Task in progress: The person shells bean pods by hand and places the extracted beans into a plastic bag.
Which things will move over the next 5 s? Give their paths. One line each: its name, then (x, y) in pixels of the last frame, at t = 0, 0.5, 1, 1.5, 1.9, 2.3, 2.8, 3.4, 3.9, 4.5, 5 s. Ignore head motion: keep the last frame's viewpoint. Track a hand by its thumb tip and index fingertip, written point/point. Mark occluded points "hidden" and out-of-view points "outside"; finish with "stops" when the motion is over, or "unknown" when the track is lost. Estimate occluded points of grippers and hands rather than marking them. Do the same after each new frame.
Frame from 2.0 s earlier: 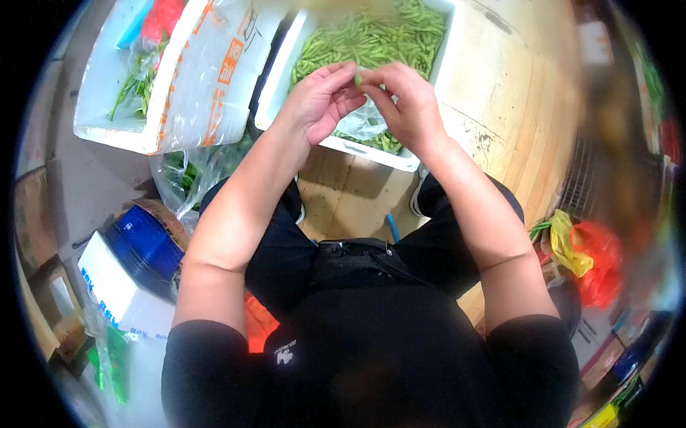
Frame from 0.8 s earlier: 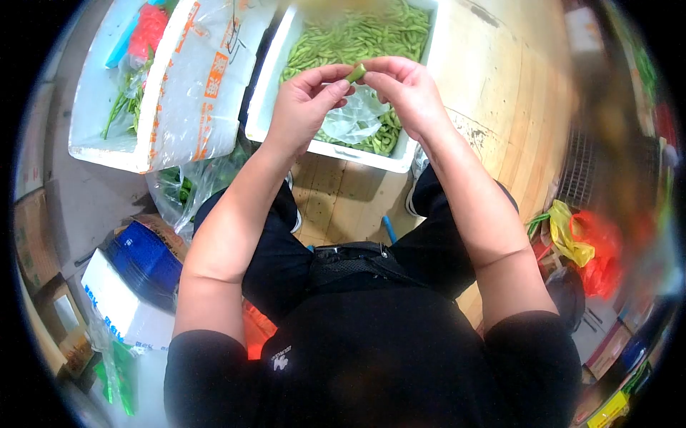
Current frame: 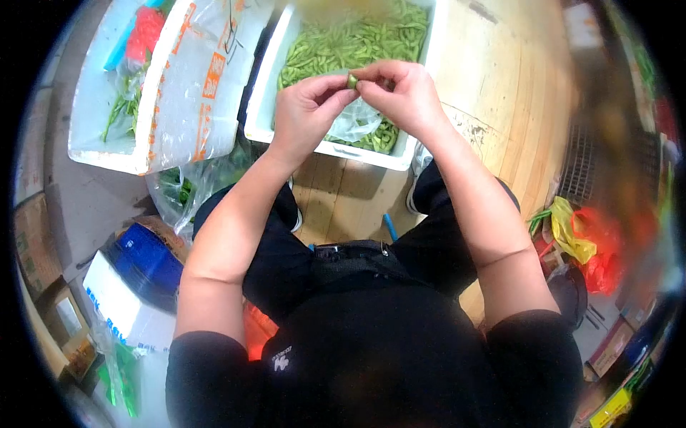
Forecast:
left hand: (351, 93)/(349, 82) (353, 98)/(353, 89) (354, 97)/(355, 87) (356, 98)/(357, 90) (358, 98)/(356, 89) (353, 95)/(355, 85) (352, 95)/(356, 86) (360, 94)/(363, 84) (354, 99)/(360, 91) (361, 95)/(372, 92) (353, 94)/(363, 90)

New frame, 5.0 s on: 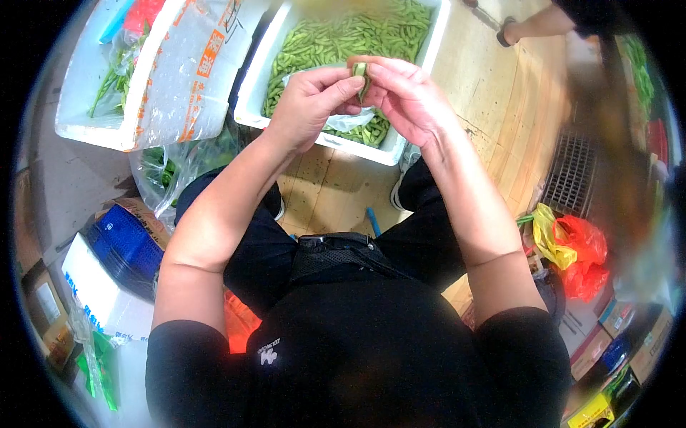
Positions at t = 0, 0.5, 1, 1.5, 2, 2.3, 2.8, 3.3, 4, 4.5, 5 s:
green bean pod: (359, 79) (363, 95) (358, 98) (358, 93) (349, 65) (351, 66) (349, 69) (344, 76) (342, 66) (170, 7) hidden
shelled beans: hidden hidden hidden hidden hidden hidden hidden hidden (377, 60) (409, 66) (442, 57)
left hand: (358, 82)/(367, 79) (359, 85)/(367, 93) (357, 84)/(360, 95) (348, 80)/(358, 89) (340, 66)/(346, 64) (342, 70)/(345, 62) (342, 70)/(344, 66) (344, 82)/(338, 57) (335, 70)/(336, 56) (169, 21)/(178, 4) (344, 74)/(349, 71)
right hand: (373, 65)/(353, 61) (372, 85)/(356, 68) (372, 84)/(364, 73) (372, 78)/(363, 69) (374, 67)/(367, 62) (359, 70)/(354, 69) (359, 74)/(362, 56) (354, 91)/(349, 73) (377, 67)/(377, 54) (417, 47)/(402, 43) (454, 35)/(445, 29)

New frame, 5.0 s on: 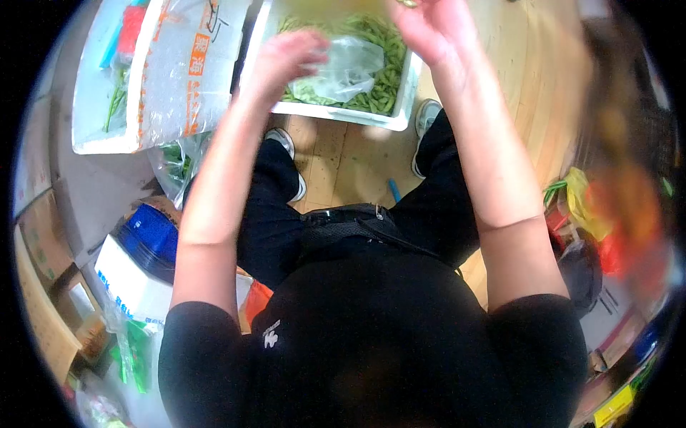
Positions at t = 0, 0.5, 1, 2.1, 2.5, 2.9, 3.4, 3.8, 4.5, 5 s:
clear plastic bag: (341, 70) (338, 66) (315, 82) (312, 79) (340, 77) (322, 92) (319, 65) (327, 70) (351, 93) (351, 93)
left hand: (313, 42)/(321, 40) (349, 100)/(353, 98) (311, 124)/(324, 122) (316, 142)/(317, 143) (305, 134)/(307, 134) (320, 151)/(321, 152) (271, 126)/(276, 125) (276, 127)/(282, 125) (276, 56)/(285, 51) (287, 56)/(296, 64)
right hand: outside outside (347, 91)/(331, 91) (315, 58)/(333, 45) (375, 54)/(401, 46) (313, 64)/(311, 55) (276, 73)/(268, 71) (286, 70)/(283, 69) (290, 58)/(293, 43) (305, 59)/(307, 50)

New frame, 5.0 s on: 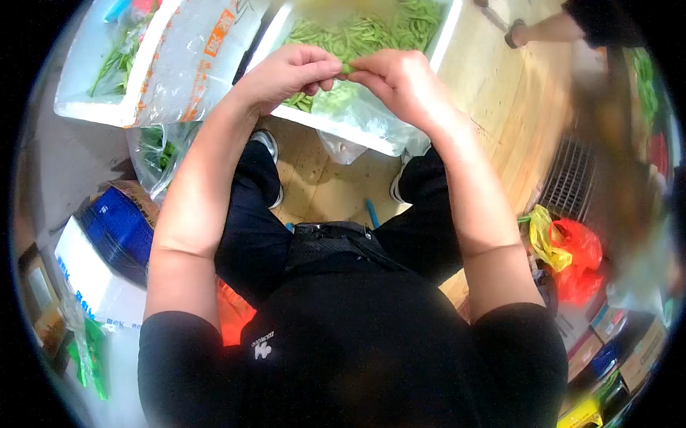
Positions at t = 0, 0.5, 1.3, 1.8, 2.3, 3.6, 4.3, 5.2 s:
green bean pod: (345, 67) (345, 79) (377, 40) (373, 46) (358, 51) (351, 54) (334, 58) (327, 59)
left hand: (339, 66)/(340, 77) (337, 72)/(347, 87) (356, 46)/(367, 42) (374, 59)/(373, 43) (370, 63)/(371, 55) (366, 64)/(363, 47) (344, 64)/(340, 53) (334, 59)/(327, 54)
right hand: (358, 77)/(359, 67) (367, 83)/(356, 79) (390, 37)/(380, 33) (382, 48)/(376, 39) (382, 49)/(374, 42) (379, 60)/(374, 50) (358, 64)/(355, 54) (348, 67)/(349, 55)

